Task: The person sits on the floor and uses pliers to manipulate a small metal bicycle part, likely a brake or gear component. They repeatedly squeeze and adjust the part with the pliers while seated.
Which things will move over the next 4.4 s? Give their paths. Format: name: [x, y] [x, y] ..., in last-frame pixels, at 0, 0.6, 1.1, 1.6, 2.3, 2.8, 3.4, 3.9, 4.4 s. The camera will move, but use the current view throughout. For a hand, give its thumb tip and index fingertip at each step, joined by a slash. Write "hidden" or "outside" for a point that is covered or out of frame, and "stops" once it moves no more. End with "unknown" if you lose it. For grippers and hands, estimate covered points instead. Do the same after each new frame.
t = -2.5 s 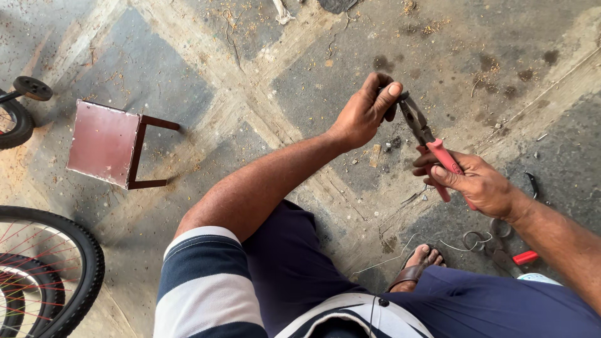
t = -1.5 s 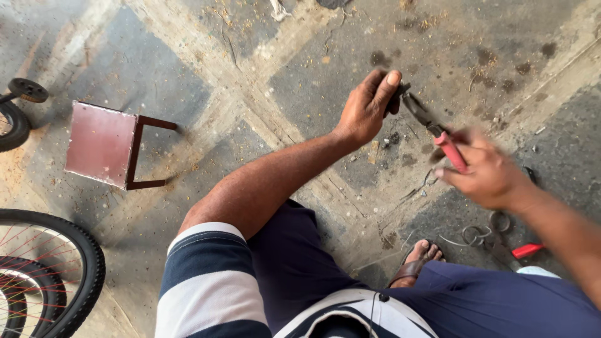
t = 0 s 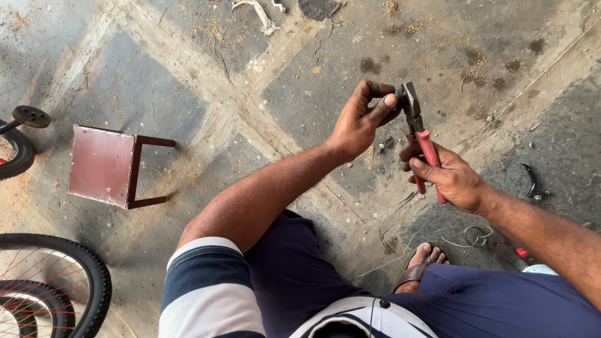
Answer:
red-handled pliers: [421, 138] [427, 126] [404, 130] [405, 127] [362, 101] [375, 108] [378, 108] [374, 107] [369, 112]
black ring clamp: [398, 100] [406, 89] [404, 82] [431, 117] [379, 70] [391, 78] [394, 81] [390, 78] [383, 84]
left hand: [390, 98]/[392, 94] [385, 96]/[387, 80] [416, 130]/[438, 140] [414, 152]/[409, 124] [368, 150]/[368, 124] [372, 147]/[379, 134] [375, 144]/[378, 134] [373, 144]/[377, 133] [368, 148]/[373, 137]
right hand: [413, 160]/[400, 154] [424, 158]/[411, 140] [401, 156]/[392, 169] [400, 132]/[404, 125] [584, 179]/[591, 158] outside outside [571, 312]/[572, 304] [573, 309]/[578, 306]

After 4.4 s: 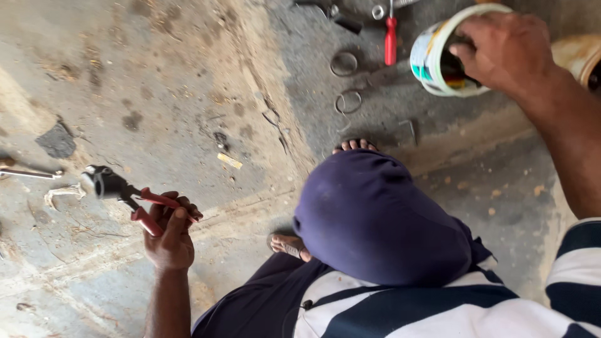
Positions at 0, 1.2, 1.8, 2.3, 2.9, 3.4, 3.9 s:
red-handled pliers: [139, 203] [141, 212] [143, 207] [137, 214] [137, 206] [121, 181] [120, 176]
black ring clamp: [108, 184] [147, 187] [151, 183] [155, 192] [142, 178] [91, 147] [73, 142]
metal Allen key: hidden [125, 237] [149, 228] [152, 235] [135, 234] hidden hidden
left hand: [181, 210]/[176, 195] [167, 217]/[120, 200] [164, 212]/[120, 199] [153, 217]/[107, 210] [158, 217]/[109, 205] [171, 201]/[138, 181] [188, 201]/[159, 175]
right hand: [455, 58]/[459, 46] [106, 229]/[97, 222] [113, 214]/[118, 209] [114, 223]/[115, 216] [86, 211]/[107, 213] [16, 178]/[69, 178] [13, 179]/[54, 167]

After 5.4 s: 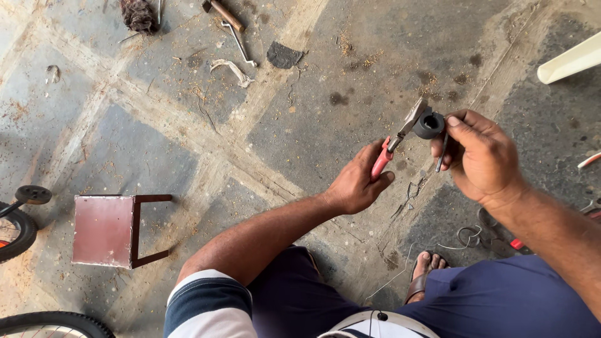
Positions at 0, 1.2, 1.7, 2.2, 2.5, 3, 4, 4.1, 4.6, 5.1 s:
red-handled pliers: [393, 146] [415, 164] [390, 146] [393, 152] [388, 158] [386, 159] [430, 153] [433, 155] [449, 148] [429, 152]
black ring clamp: [429, 124] [447, 135] [405, 111] [413, 122] [412, 130] [419, 149] [479, 156] [483, 157] [494, 116] [462, 115]
metal Allen key: [442, 152] [471, 103] [441, 114] [436, 117] [432, 130] [463, 126] [506, 125] [516, 114] [571, 57] [511, 97]
left hand: [392, 178]/[383, 141] [409, 214]/[428, 188] [380, 186]/[411, 167] [385, 194]/[413, 171] [381, 199]/[405, 173] [372, 202]/[387, 160] [411, 177]/[411, 124] [413, 181]/[414, 130] [433, 186]/[435, 152] [428, 199]/[431, 177]
right hand: [455, 121]/[442, 124] [483, 103]/[480, 111] [443, 119]/[438, 112] [438, 121]/[440, 110] [437, 131]/[435, 121] [449, 144]/[447, 122] [550, 53]/[520, 107] [547, 53]/[526, 106] [524, 49]/[545, 75] [474, 86]/[495, 104]

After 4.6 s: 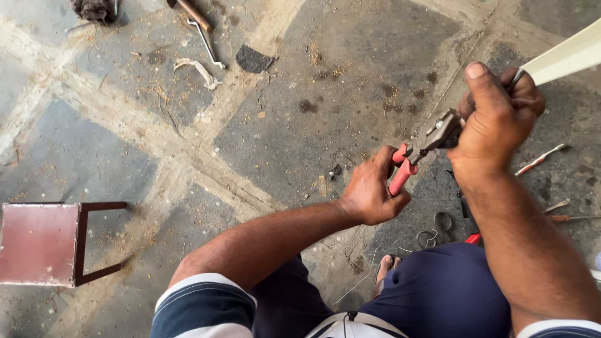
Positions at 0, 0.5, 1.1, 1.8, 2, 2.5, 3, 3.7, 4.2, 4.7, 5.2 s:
red-handled pliers: [412, 158] [394, 161] [386, 185] [359, 135] [348, 134] [352, 137] [358, 142] [358, 147] [359, 147] [368, 147] [367, 137]
black ring clamp: [452, 130] [423, 128] [437, 174] [389, 82] [375, 83] [380, 89] [390, 97] [397, 105] [395, 106] [405, 101] [394, 83]
metal Allen key: [515, 81] [466, 113] [458, 214] [411, 125] [409, 124] [398, 124] [410, 129] [405, 153] [393, 154] [400, 154] hidden
left hand: [398, 194]/[400, 162] [393, 206]/[395, 185] [368, 193]/[366, 160] [371, 183]/[373, 156] [356, 180]/[363, 157] [346, 183]/[368, 166] [350, 186]/[377, 174] [362, 190]/[365, 164] [362, 192]/[362, 163] [371, 188]/[363, 159] [378, 184]/[379, 153]
right hand: [477, 71]/[493, 95] [435, 102]/[452, 119] [458, 147]/[425, 183] [404, 131]/[398, 117] [403, 137]/[401, 111] [401, 129]/[398, 117] [411, 124]/[409, 115] [409, 124]/[406, 130] [403, 126]/[401, 132] [423, 105]/[407, 119] [407, 90]/[398, 108]

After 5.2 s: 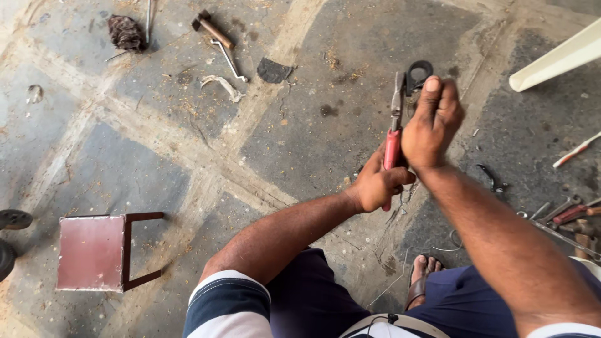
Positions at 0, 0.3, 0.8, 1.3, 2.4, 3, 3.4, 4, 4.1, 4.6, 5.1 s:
red-handled pliers: [394, 131] [400, 134] [406, 181] [406, 161] [393, 147] [392, 146] [390, 143] [390, 136] [390, 138] [386, 142] [380, 147]
black ring clamp: [419, 76] [426, 73] [438, 141] [444, 123] [455, 108] [448, 106] [438, 111] [441, 120] [437, 124] [431, 136] [427, 133]
left hand: [409, 178]/[408, 147] [415, 187]/[412, 165] [395, 227]/[401, 221] [405, 206]/[412, 184] [401, 175]/[389, 142] [400, 172]/[389, 133] [397, 169]/[384, 121] [390, 155]/[381, 113] [384, 151]/[384, 112] [370, 140]/[381, 113] [382, 152]/[363, 106]
right hand: [434, 81]/[426, 99] [435, 84]/[437, 99] [447, 155]/[472, 134] [432, 130]/[441, 108] [473, 105]/[450, 122] [463, 104]/[446, 117] [452, 109]/[431, 123] [455, 115]/[426, 133] [455, 117]/[427, 136] [449, 130]/[432, 158] [449, 129]/[425, 150]

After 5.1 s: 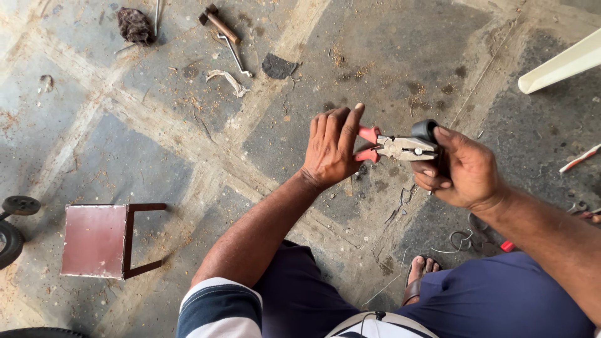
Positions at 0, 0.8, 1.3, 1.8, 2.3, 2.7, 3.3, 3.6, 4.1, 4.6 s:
red-handled pliers: [377, 146] [366, 122] [366, 133] [385, 129] [394, 137] [384, 138] [375, 143] [374, 142] [366, 133] [367, 141]
black ring clamp: [424, 132] [409, 94] [401, 103] [415, 76] [423, 86] [418, 91] [422, 104] [421, 104] [421, 122] [415, 136]
metal Allen key: hidden hidden hidden hidden hidden [415, 110] [409, 145] [412, 151] [441, 167] [440, 178]
left hand: [380, 150]/[361, 104] [362, 133]/[352, 105] [364, 151]/[361, 129] [399, 169]/[392, 151] [404, 184]/[408, 175] [395, 181]/[396, 168] [381, 176]/[387, 153] [379, 173]/[376, 147] [358, 154]/[351, 104] [364, 145]/[346, 104]
right hand: [447, 129]/[422, 150] [434, 99]/[425, 126] [428, 101]/[421, 132] [437, 84]/[418, 108] [421, 99]/[426, 112] [410, 112]/[420, 112] [417, 121]/[426, 85] [421, 123]/[420, 93] [434, 132]/[411, 112] [429, 144]/[402, 128]

